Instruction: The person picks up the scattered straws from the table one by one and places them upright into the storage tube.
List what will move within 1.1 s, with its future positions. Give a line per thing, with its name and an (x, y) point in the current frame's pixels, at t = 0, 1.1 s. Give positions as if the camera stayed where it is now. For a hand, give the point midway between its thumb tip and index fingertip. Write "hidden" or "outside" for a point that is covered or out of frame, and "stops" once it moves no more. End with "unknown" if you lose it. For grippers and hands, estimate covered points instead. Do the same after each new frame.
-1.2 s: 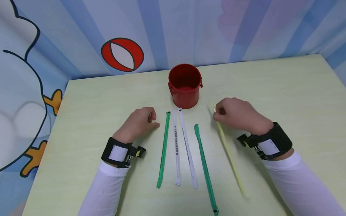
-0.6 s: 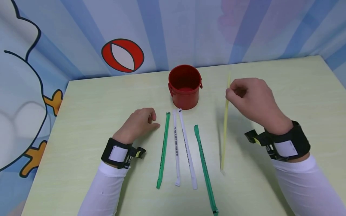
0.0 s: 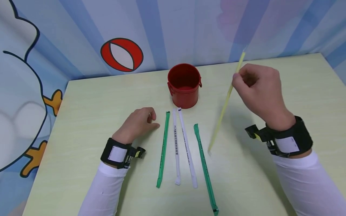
yellow wrapped straw: (226, 103) (244, 51)
right hand: (231, 81) (256, 37)

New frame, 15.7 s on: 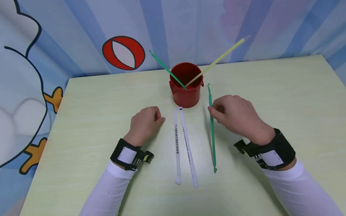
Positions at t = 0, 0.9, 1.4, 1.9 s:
wide green wrapped straw: (212, 128) (212, 93) (211, 72) (217, 52)
right hand: (210, 114) (213, 86) (212, 68) (218, 50)

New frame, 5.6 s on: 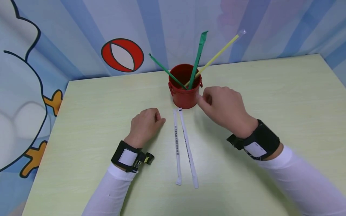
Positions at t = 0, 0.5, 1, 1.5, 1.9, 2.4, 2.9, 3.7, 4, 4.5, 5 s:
white wrapped straw with black print: (177, 148) (177, 148) (177, 148) (177, 148) (177, 148) (173, 145) (167, 138) (160, 119) (158, 114) (159, 105) (156, 87)

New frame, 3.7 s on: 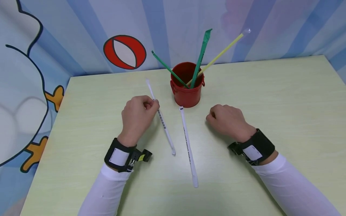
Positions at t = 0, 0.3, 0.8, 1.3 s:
white wrapped straw with black print: (161, 118) (159, 112) (161, 103) (158, 85)
left hand: (157, 105) (156, 101) (157, 92) (156, 81)

